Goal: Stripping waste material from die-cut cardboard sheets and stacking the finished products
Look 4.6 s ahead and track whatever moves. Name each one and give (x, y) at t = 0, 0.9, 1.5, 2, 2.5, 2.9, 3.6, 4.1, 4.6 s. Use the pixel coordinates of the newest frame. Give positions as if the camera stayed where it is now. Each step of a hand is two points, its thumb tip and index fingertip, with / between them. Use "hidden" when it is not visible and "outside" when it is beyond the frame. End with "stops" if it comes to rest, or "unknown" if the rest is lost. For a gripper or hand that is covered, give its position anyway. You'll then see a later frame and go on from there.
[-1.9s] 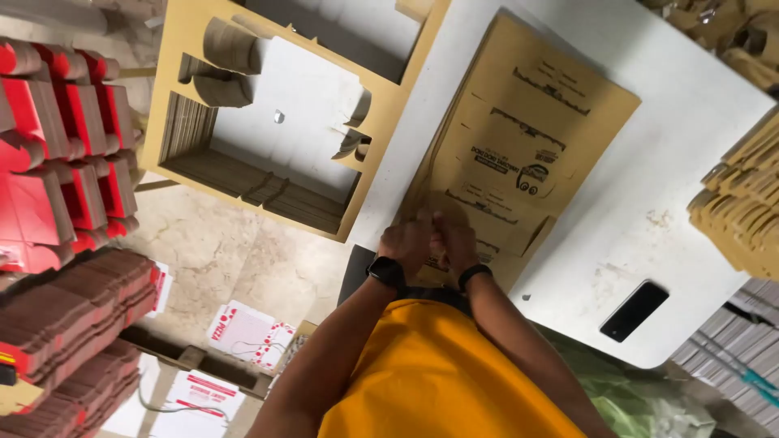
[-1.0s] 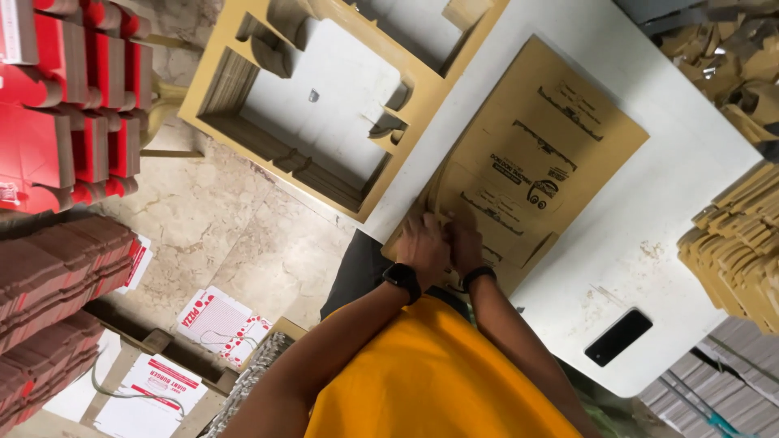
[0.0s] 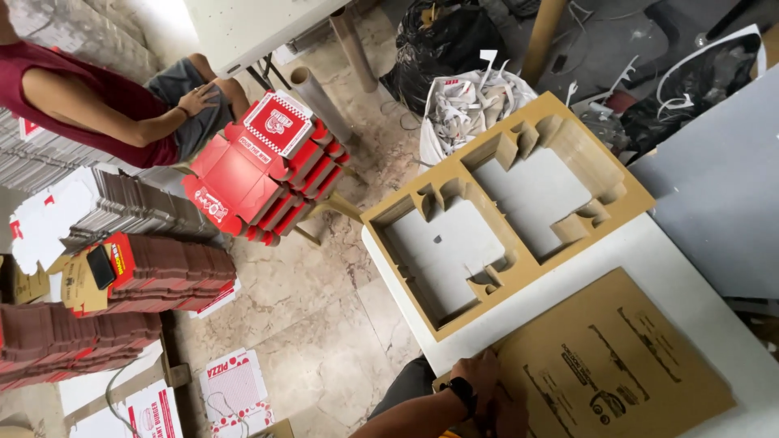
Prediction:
stack of printed brown die-cut cardboard sheets: (590, 371) (580, 385) (570, 386) (576, 383) (586, 381) (591, 383) (586, 385) (589, 380) (598, 378)
left hand: (486, 393)/(486, 364) (485, 386)/(471, 372) (459, 397)/(451, 391) (477, 383)/(459, 371) (484, 385)/(492, 361) (509, 387)/(505, 361) (485, 388)/(490, 359) (499, 385)/(481, 366) (483, 401)/(485, 368)
right hand: (484, 400)/(489, 382) (472, 410)/(473, 426) (469, 412)/(474, 430) (472, 407)/(474, 420) (502, 374)/(490, 392) (508, 370)/(493, 390) (486, 394)/(490, 385) (503, 378)/(496, 390) (509, 369)/(500, 384)

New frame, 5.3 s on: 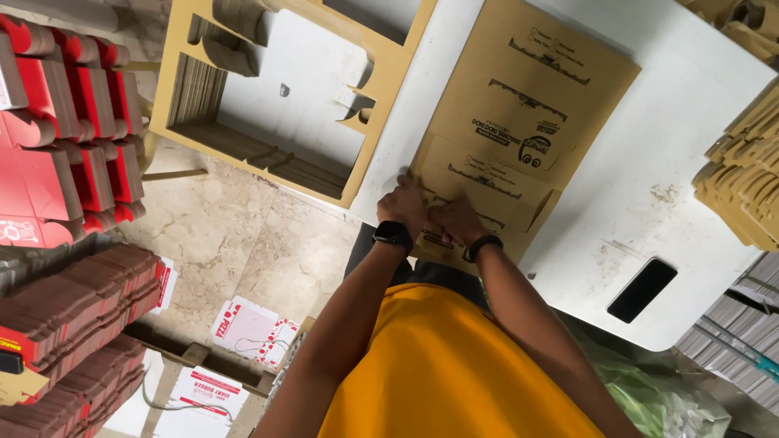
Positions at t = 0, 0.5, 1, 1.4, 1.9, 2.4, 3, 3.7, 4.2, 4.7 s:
stack of printed brown die-cut cardboard sheets: (517, 136) (512, 135) (503, 141) (503, 145) (508, 140) (503, 144) (509, 144) (502, 164) (501, 160) (508, 161)
left hand: (426, 205)/(404, 188) (421, 207)/(410, 194) (409, 207)/(396, 187) (414, 213)/(404, 189) (416, 215)/(409, 207) (416, 208)/(409, 207) (428, 239)/(419, 209) (434, 220)/(442, 209) (433, 207)/(407, 193) (435, 202)/(408, 192)
right hand: (428, 215)/(436, 233) (432, 201)/(431, 222) (432, 203)/(433, 224) (438, 206)/(435, 224) (439, 216)/(446, 234) (430, 224)/(434, 234) (419, 211)/(430, 217) (431, 287)/(430, 254) (472, 244)/(477, 258) (476, 244)/(486, 269)

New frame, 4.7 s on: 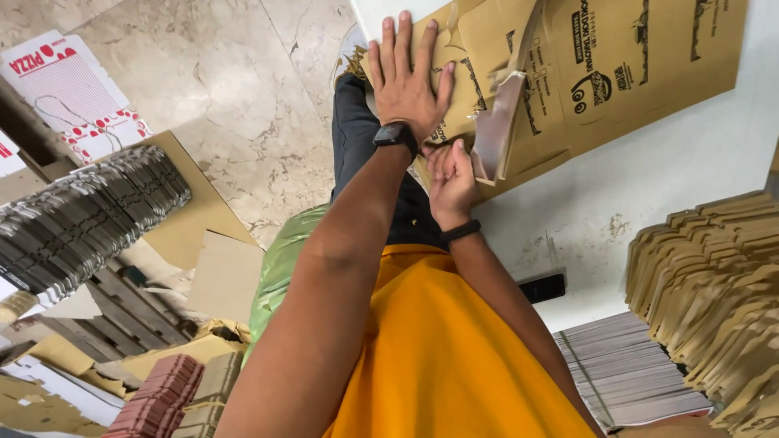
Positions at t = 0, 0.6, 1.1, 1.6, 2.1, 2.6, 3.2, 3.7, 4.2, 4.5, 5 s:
stack of printed brown die-cut cardboard sheets: (578, 67) (584, 65) (573, 72) (584, 89) (584, 85) (544, 87) (530, 102) (537, 108) (546, 100) (553, 90) (565, 84)
left hand: (451, 64)/(432, 22) (454, 64)/(433, 22) (453, 67)/(432, 24) (453, 68)/(431, 26) (457, 68)/(435, 21) (434, 191)/(436, 177) (472, 196)/(470, 206) (462, 192)/(462, 205) (457, 168)/(436, 184) (453, 168)/(451, 169) (434, 183)/(417, 176)
right hand: (461, 143)/(448, 178) (477, 165)/(467, 202) (507, 212)/(494, 246) (557, 244)/(541, 280) (555, 204)/(539, 237) (608, 152)/(589, 195) (649, 143)/(635, 188) (653, 150)/(636, 190) (556, 141)/(546, 163) (514, 212)/(528, 213) (473, 193)/(481, 197)

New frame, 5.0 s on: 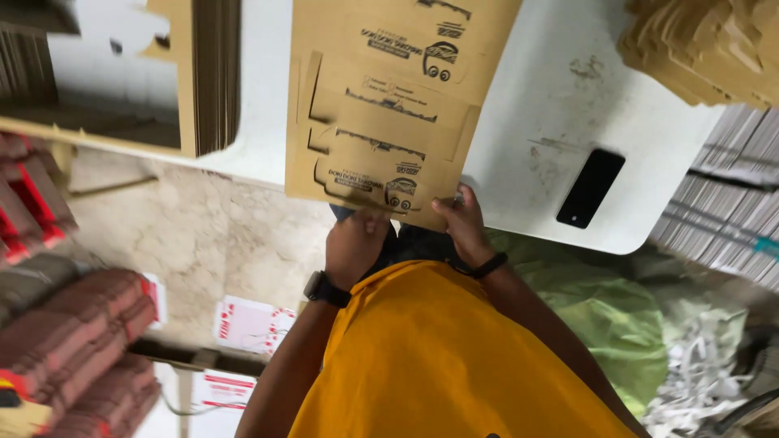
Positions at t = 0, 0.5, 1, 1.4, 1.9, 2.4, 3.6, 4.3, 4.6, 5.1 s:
stack of printed brown die-cut cardboard sheets: (396, 73) (392, 56) (386, 53) (388, 57) (389, 69) (385, 67) (384, 71) (392, 73) (386, 71) (392, 65)
left hand: (388, 218)/(380, 222) (428, 134)/(418, 60) (444, 118)/(408, 64) (432, 177)/(413, 98) (393, 198)/(415, 123) (367, 177)/(411, 120) (410, 187)/(403, 113) (412, 189)/(403, 115) (411, 186)/(407, 113) (419, 192)/(418, 107)
right hand: (424, 194)/(448, 180) (447, 164)/(452, 165) (432, 172)/(450, 163) (428, 191)/(435, 188) (385, 227)/(408, 199) (443, 186)/(405, 183) (434, 199)/(400, 187) (436, 195)/(403, 203) (419, 190)/(419, 204) (423, 170)/(423, 186)

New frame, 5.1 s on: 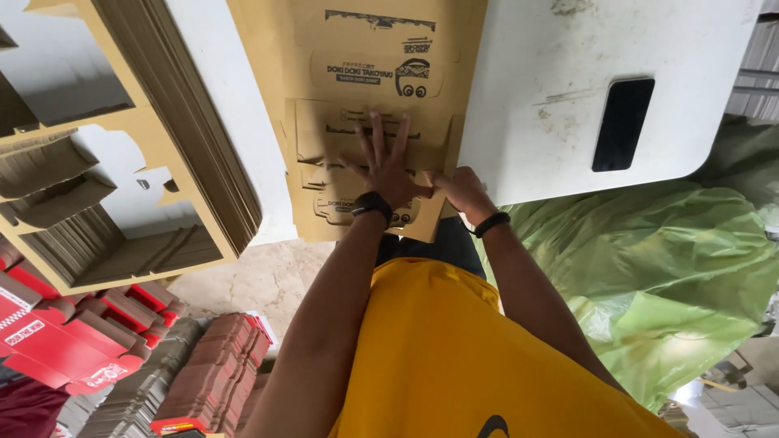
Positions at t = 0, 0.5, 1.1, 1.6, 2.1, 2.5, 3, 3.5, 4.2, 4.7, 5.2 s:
stack of printed brown die-cut cardboard sheets: (365, 85) (374, 88) (375, 88) (381, 89) (379, 82) (372, 85) (381, 78) (385, 73) (377, 62) (377, 64) (357, 39)
left hand: (438, 192)/(405, 116) (427, 175)/(408, 117) (426, 184)/(410, 118) (428, 188)/(410, 117) (433, 188)/(408, 113) (410, 162)/(387, 106) (433, 125)/(349, 86) (437, 123)/(353, 84) (396, 114)/(351, 77) (399, 104)/(321, 96) (398, 114)/(357, 109)
right hand: (434, 174)/(439, 186) (433, 178)/(443, 189) (447, 163)/(436, 190) (464, 158)/(451, 171) (463, 159)/(447, 163) (453, 99)/(471, 105) (438, 86)/(453, 89) (440, 86)/(443, 93) (440, 91)/(442, 95) (447, 95)/(450, 89) (414, 118)/(419, 163)

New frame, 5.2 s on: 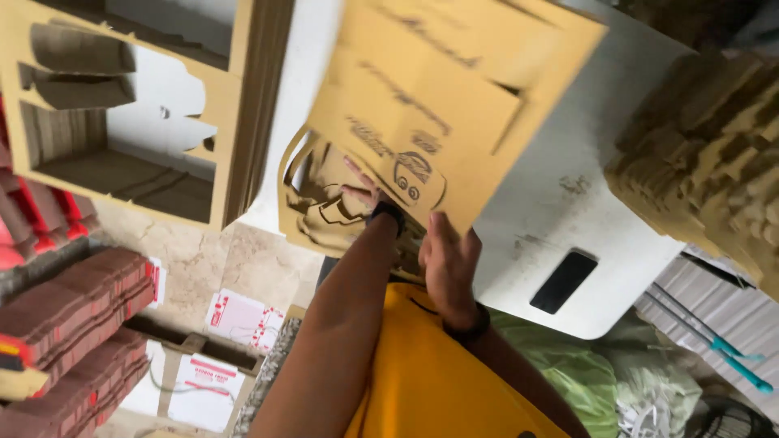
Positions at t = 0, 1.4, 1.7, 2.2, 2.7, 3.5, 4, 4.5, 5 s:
stack of printed brown die-cut cardboard sheets: (420, 122) (386, 177) (389, 151) (404, 165) (405, 148) (416, 181) (402, 202) (391, 159) (389, 172)
bunch of brown takoyaki box blanks: hidden hidden hidden hidden (368, 228) (416, 295) (461, 377) (475, 396) (483, 408)
left hand: (413, 183)/(384, 159) (397, 245)/(402, 229) (380, 257)/(379, 249) (388, 253)/(382, 238) (388, 251)/(375, 244) (404, 251)/(389, 246) (409, 248)/(390, 236) (404, 302)/(416, 287) (415, 301)/(404, 288)
right hand: (437, 211)/(423, 244) (422, 267)/(431, 263) (419, 260)/(435, 268) (425, 271)/(419, 258) (360, 245)/(386, 256) (425, 335)/(445, 330) outside/(467, 434) outside outside

